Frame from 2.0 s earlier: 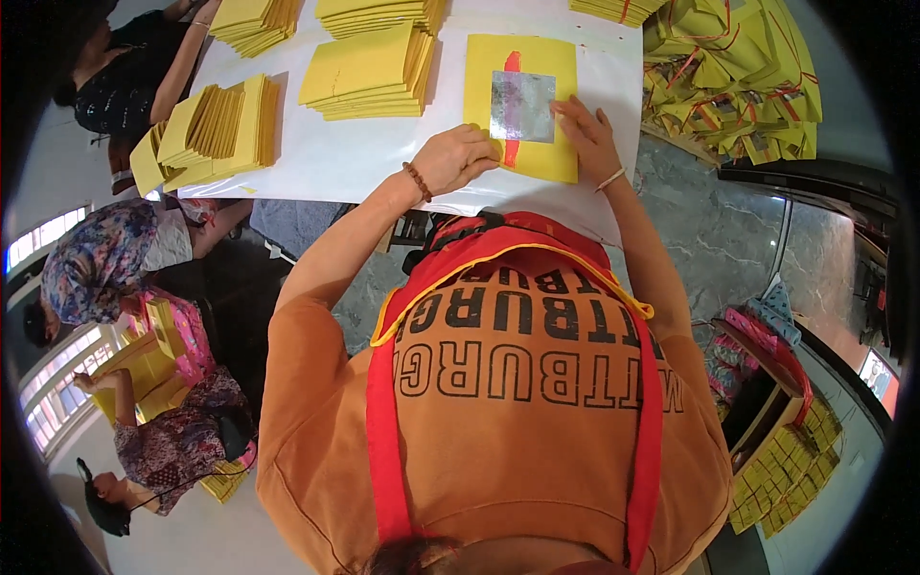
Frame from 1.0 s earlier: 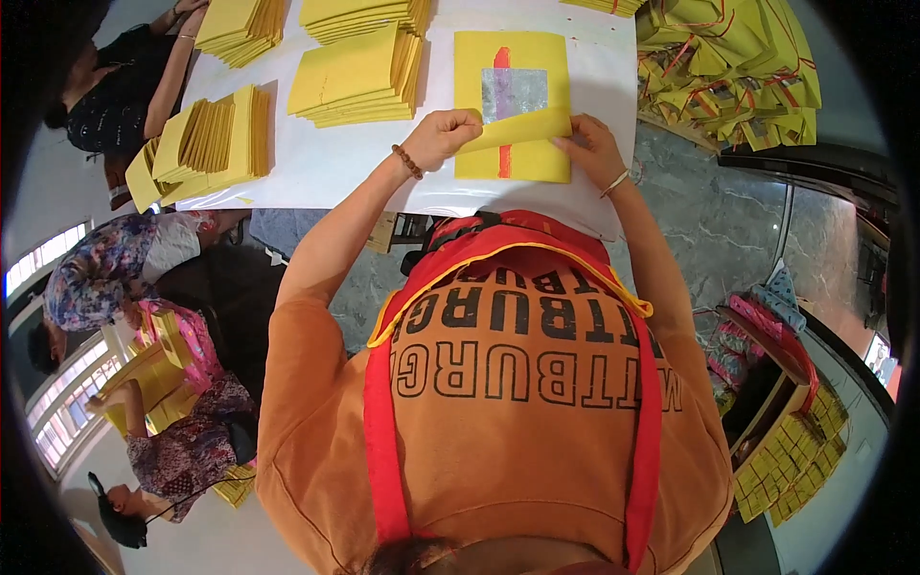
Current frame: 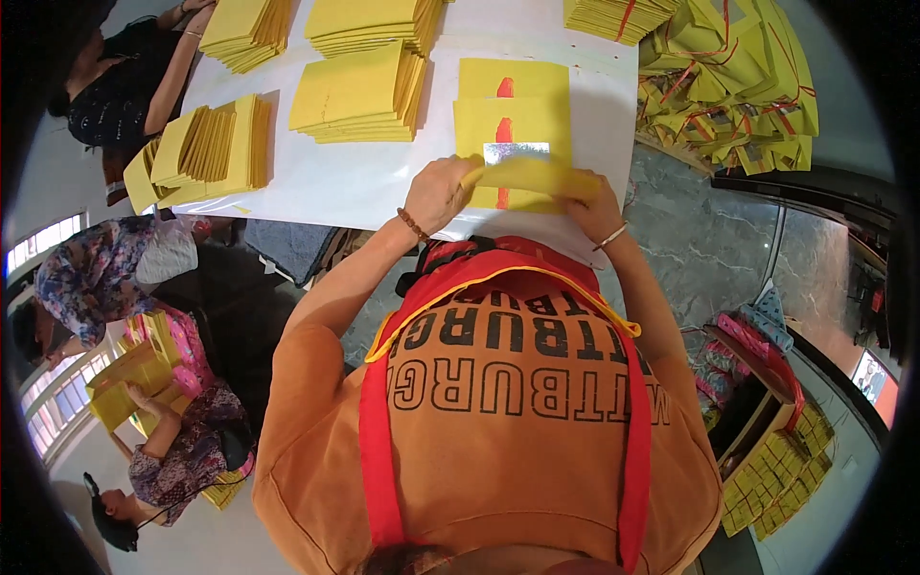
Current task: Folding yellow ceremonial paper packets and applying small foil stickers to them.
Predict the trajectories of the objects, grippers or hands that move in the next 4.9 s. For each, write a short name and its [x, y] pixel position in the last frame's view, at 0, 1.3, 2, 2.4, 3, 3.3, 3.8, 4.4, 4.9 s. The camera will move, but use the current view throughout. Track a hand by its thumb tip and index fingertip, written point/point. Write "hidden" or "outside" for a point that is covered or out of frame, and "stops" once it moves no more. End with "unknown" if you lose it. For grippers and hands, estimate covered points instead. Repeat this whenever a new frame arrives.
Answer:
yellow paper packet with foil: [515, 147] [516, 137] [517, 141] [516, 138] [529, 126] [343, 74] [364, 83] [356, 89] [344, 85]
yellow paper packet with foil: [513, 81] [513, 81] [513, 81] [513, 81] [513, 81] [513, 81] [513, 81] [513, 81] [513, 134]
left hand: [476, 182]/[479, 172] [534, 163]/[535, 123] [516, 166]/[525, 133] [508, 188]/[511, 135] [511, 145]/[529, 108] [334, 96]/[353, 56] [341, 118]/[367, 77] [373, 126]/[365, 84] [451, 157]/[478, 134]
right hand: [558, 198]/[554, 178] [550, 149]/[571, 127] [512, 157]/[529, 117] unknown

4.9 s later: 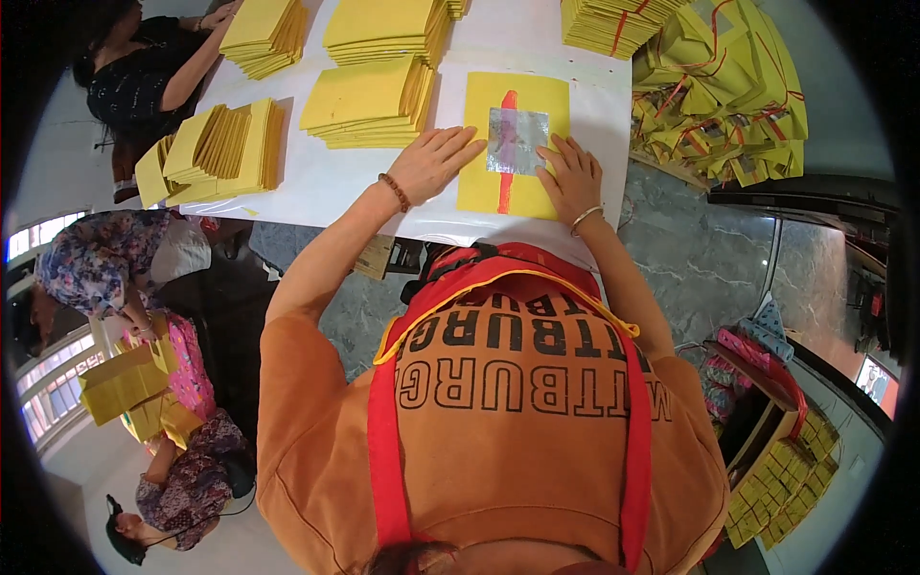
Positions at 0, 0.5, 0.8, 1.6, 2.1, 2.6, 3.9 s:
yellow paper packet with foil: [515, 144] [519, 124] [517, 128] [530, 121] [522, 118] [520, 121] [519, 91]
left hand: [456, 164]/[482, 143] [486, 145]/[493, 137] [481, 155]/[491, 147] [485, 147]/[474, 152] [480, 145]/[467, 120] [478, 144]/[463, 108] [528, 164]/[531, 127]
right hand: [542, 172]/[542, 150] [575, 168]/[559, 147] [575, 178]/[555, 159] [563, 158]/[568, 161] [560, 150]/[569, 154] [559, 149]/[565, 133] [529, 139]/[544, 109]

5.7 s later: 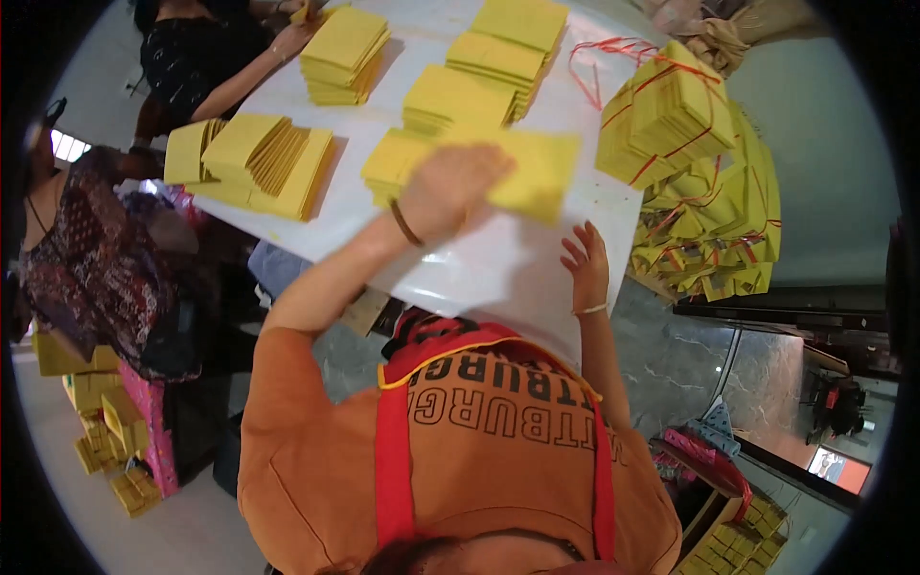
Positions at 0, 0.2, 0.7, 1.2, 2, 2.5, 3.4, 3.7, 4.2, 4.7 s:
yellow paper packet with foil: [515, 172] [430, 150] [428, 164] [432, 168] [460, 252] [469, 246] [564, 211] [562, 213] [555, 213] [547, 216]
stack of folded yellow packets: [410, 175] [410, 175] [426, 180] [430, 180] [460, 219] [469, 215] [526, 208] [523, 210] [516, 213] [507, 217]
left hand: [485, 195]/[510, 172] [403, 157]/[428, 140] [397, 152]/[380, 141] [412, 154]/[409, 169] [430, 259]/[413, 180] [445, 245]/[435, 184] [487, 193]/[480, 151] [484, 192]/[481, 160] [487, 187]/[473, 170] [479, 189]/[462, 174]
right hand: [593, 234]/[582, 221] [520, 185]/[517, 184] [450, 177]/[473, 166] [459, 187]/[474, 165] [482, 272]/[514, 189] [485, 251]/[521, 191] [553, 225]/[527, 205] [549, 226]/[522, 208] [547, 227]/[517, 208] [539, 230]/[507, 213]

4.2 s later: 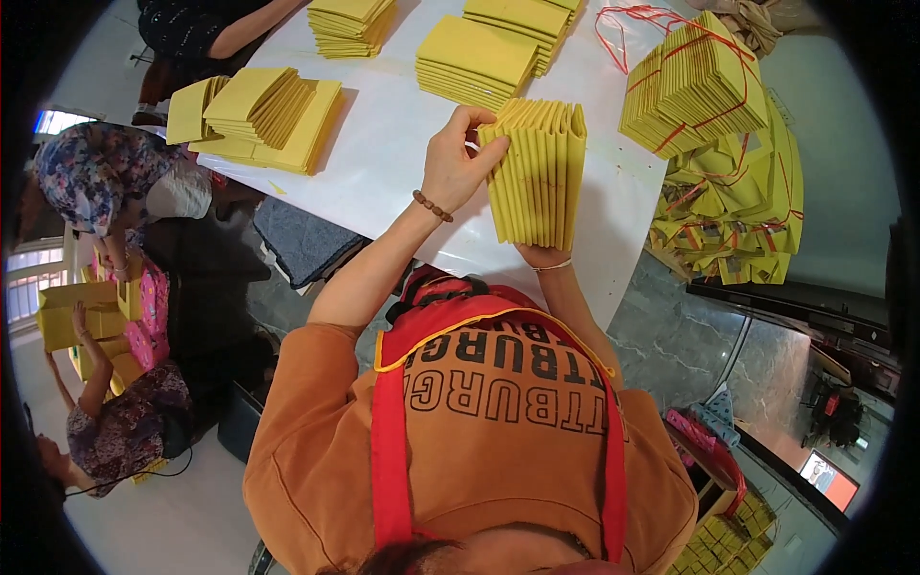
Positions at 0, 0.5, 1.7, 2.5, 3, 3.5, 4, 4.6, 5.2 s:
yellow paper packet with foil: [576, 175] [567, 178] [559, 173] [545, 168] [524, 170] [545, 190] [512, 182] [535, 164] [509, 85]
stack of folded yellow packets: [535, 172] [524, 176] [521, 172] [514, 172] [517, 167] [523, 148] [475, 126] [438, 124] [443, 118]
left hand: [504, 142]/[489, 123] [495, 144]/[477, 127] [516, 146]/[476, 132] [502, 145]/[461, 125] [488, 152]/[443, 124] [519, 172]/[499, 128] [475, 145]/[436, 113] [405, 115]/[382, 118] [415, 104]/[392, 112]
right hand: [566, 189]/[535, 167] [558, 192]/[525, 172] [557, 191]/[529, 172] [553, 195]/[529, 175] [548, 196]/[535, 178] [527, 195]/[494, 179] [527, 194]/[505, 179] [555, 184]/[540, 169] [544, 99]/[522, 85]

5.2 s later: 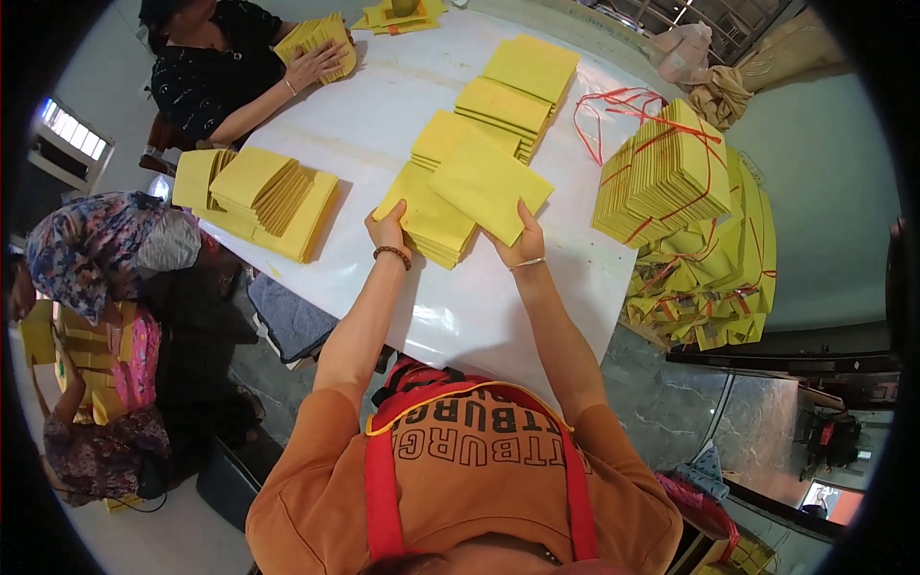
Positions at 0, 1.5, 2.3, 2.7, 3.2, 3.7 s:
yellow paper packet with foil: [490, 185] [523, 133] [557, 225] [531, 254] [537, 243] [534, 232]
stack of folded yellow packets: [428, 217] [470, 158] [464, 149] stops
left hand: [403, 201]/[383, 205] [448, 139]/[416, 152] [457, 194]/[441, 182] [491, 251]/[489, 226] [494, 240]/[504, 228] [501, 230]/[506, 221]
right hand: [521, 200]/[502, 185] [551, 142]/[538, 135] [590, 241]/[574, 229] [567, 264]/[561, 251] [575, 249]/[573, 235] [567, 239]/[566, 225]

